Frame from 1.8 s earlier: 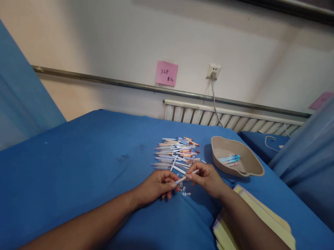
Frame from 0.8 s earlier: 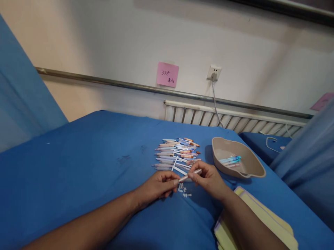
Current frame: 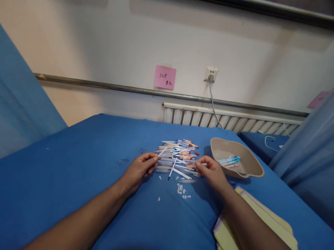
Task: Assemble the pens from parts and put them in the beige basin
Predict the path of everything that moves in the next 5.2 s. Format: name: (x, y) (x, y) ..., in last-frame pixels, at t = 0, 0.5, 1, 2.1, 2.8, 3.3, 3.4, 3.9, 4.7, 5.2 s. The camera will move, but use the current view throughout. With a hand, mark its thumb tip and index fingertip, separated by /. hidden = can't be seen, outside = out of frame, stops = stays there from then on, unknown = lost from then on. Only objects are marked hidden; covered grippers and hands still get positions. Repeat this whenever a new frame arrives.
pink patterned pen barrel: (197, 165) (192, 177) (194, 188) stops
pale blue pen body with refill: (158, 157) (160, 158) (166, 165) (165, 176) (172, 182) (173, 183) (173, 184) (175, 182) stops
turquoise pen barrel: hidden hidden hidden (194, 166) (188, 176) (186, 177) (185, 179) (184, 179) stops
left hand: (161, 159)/(160, 162) (162, 160)/(161, 162) (168, 165)/(165, 170) (170, 171)/(173, 173) (176, 182)/(178, 181) (177, 182)/(176, 181) (177, 182)/(177, 181) (179, 183)/(179, 185) (178, 184)/(174, 186) (179, 181)/(174, 189)
right hand: (196, 163)/(198, 167) (194, 173)/(195, 175) (201, 172)/(199, 172) (193, 163)/(193, 167) (185, 176)/(186, 177) (183, 180)/(182, 180) (183, 181)/(181, 181) (179, 182)/(182, 178) (180, 180)/(182, 181) (178, 186)/(176, 181)

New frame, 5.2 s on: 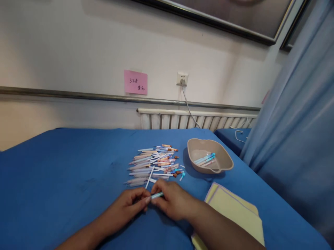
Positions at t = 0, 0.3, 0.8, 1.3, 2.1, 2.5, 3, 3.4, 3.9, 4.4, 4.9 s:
pale blue pen body with refill: (149, 199) (146, 203) (144, 196) (147, 192) (141, 195) (146, 201) (140, 197) (140, 199) (142, 197) stops
turquoise pen barrel: (158, 195) (158, 195) (160, 190) (162, 188) (163, 189) (158, 196) (149, 194) (151, 194) (153, 192) (154, 193) (155, 194)
turquoise pen clicker with clip: (183, 176) (183, 176) (183, 176) (183, 176) (183, 176) (183, 176) (182, 178) (177, 173) (161, 187) (164, 189) (165, 189)
left hand: (154, 198)/(149, 208) (151, 195)/(151, 197) (146, 186)/(141, 204) (147, 189)/(146, 196) (146, 200)/(148, 196) (151, 204)/(154, 204) (147, 199)/(149, 200) (148, 200)/(150, 203) stops
right hand: (154, 204)/(152, 197) (156, 201)/(154, 201) (157, 194)/(156, 194) (158, 189)/(157, 191) (159, 191)/(159, 191) (155, 196)/(153, 194) (181, 178)/(183, 176) (180, 178)/(180, 177) (161, 191)/(160, 190) (163, 193)/(162, 192) (163, 193)/(163, 194)

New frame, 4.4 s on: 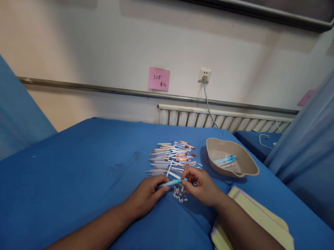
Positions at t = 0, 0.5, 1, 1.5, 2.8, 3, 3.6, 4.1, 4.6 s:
pale blue pen body with refill: (164, 185) (165, 185) (164, 184) (163, 184) (156, 171) (157, 170) (157, 173) (163, 180) (167, 182)
turquoise pen barrel: (175, 182) (175, 182) (175, 181) (174, 179) (161, 164) (161, 163) (163, 165) (170, 175) (174, 177)
red-brown pen clicker: hidden hidden hidden hidden hidden hidden (191, 155) (182, 164) (181, 171)
left hand: (170, 188)/(171, 191) (170, 188)/(171, 191) (170, 187)/(171, 190) (170, 185)/(170, 189) (164, 170)/(162, 178) (165, 169)/(161, 178) (165, 172)/(162, 181) (170, 181)/(167, 191) (173, 184)/(171, 194)
right hand: (183, 183)/(182, 182) (183, 183)/(183, 184) (184, 184)/(184, 185) (182, 176)/(185, 176) (191, 179)/(192, 182) (192, 173)/(193, 177) (190, 162)/(190, 159) (184, 164)/(183, 162) (184, 170)/(184, 167)

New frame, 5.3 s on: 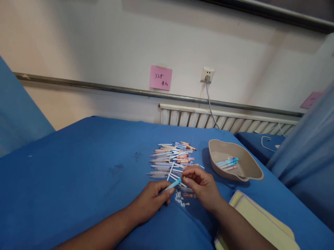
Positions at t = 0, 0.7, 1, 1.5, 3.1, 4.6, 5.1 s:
pale blue pen body with refill: (169, 187) (170, 185) (170, 184) (163, 195) (223, 158) (226, 167) (226, 167)
turquoise pen barrel: (176, 183) (176, 180) (175, 178) (176, 180) (234, 156) (233, 164) (233, 164)
red-brown pen clicker: (183, 178) (183, 173) (183, 170) (183, 173) (239, 154) (239, 163) (239, 163)
left hand: (175, 189)/(172, 201) (176, 186)/(175, 195) (175, 184)/(172, 189) (174, 182)/(175, 191) (229, 158)/(225, 154) (156, 174)/(158, 176) (169, 182)/(169, 183)
right hand: (184, 180)/(183, 176) (192, 169)/(184, 170) (192, 167)/(185, 169) (189, 170)/(182, 171) unknown

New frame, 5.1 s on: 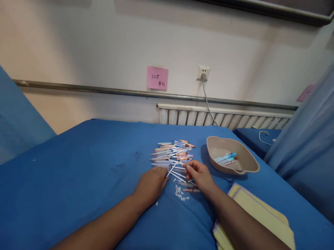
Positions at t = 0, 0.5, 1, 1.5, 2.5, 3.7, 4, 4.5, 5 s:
white pen refill: (173, 169) (182, 174) (195, 162) (191, 163) (191, 163) (180, 168) (179, 169) (178, 171) (177, 173)
translucent grey pen grip section: (186, 185) (186, 185) (186, 185) (186, 185) (173, 166) (173, 170) (173, 170) (173, 173) (173, 177)
left hand: (169, 179)/(169, 180) (175, 180)/(176, 181) (183, 185)/(185, 183) (181, 186)/(182, 186) (171, 170)/(173, 167) (173, 172)/(174, 169) (174, 172)/(175, 170) (175, 175)/(177, 174) (177, 179)/(181, 178)
right hand: (185, 165)/(184, 168) (184, 165)/(184, 167) (199, 154)/(196, 161) (198, 156)/(194, 161) (201, 156)/(199, 161) (191, 161)/(187, 167) (188, 164)/(185, 172) (189, 164)/(185, 172) (188, 166)/(181, 169)

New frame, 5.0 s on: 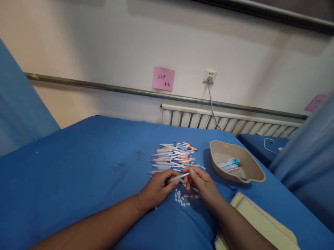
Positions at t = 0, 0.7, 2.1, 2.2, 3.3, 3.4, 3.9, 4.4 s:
pink patterned pen barrel: (192, 196) (192, 196) (197, 166) (197, 166) (191, 176) stops
white pen refill: (180, 176) (176, 161) (180, 169) (179, 170) (180, 177) (181, 177) (181, 173) (181, 173)
translucent grey pen grip section: (174, 179) (173, 167) (172, 173) (171, 173) (173, 178) (173, 177) (177, 172) (174, 173)
left hand: (179, 182)/(183, 181) (176, 168)/(177, 172) (177, 175)/(177, 174) (177, 176)/(177, 175) (179, 181)/(179, 180) (179, 180)/(180, 179) (177, 172)/(172, 175) (177, 175)/(175, 170)
right hand: (191, 170)/(183, 172) (194, 168)/(196, 172) (203, 161)/(203, 166) (202, 161)/(203, 167) (188, 179)/(189, 178) (188, 178)/(189, 178) stops

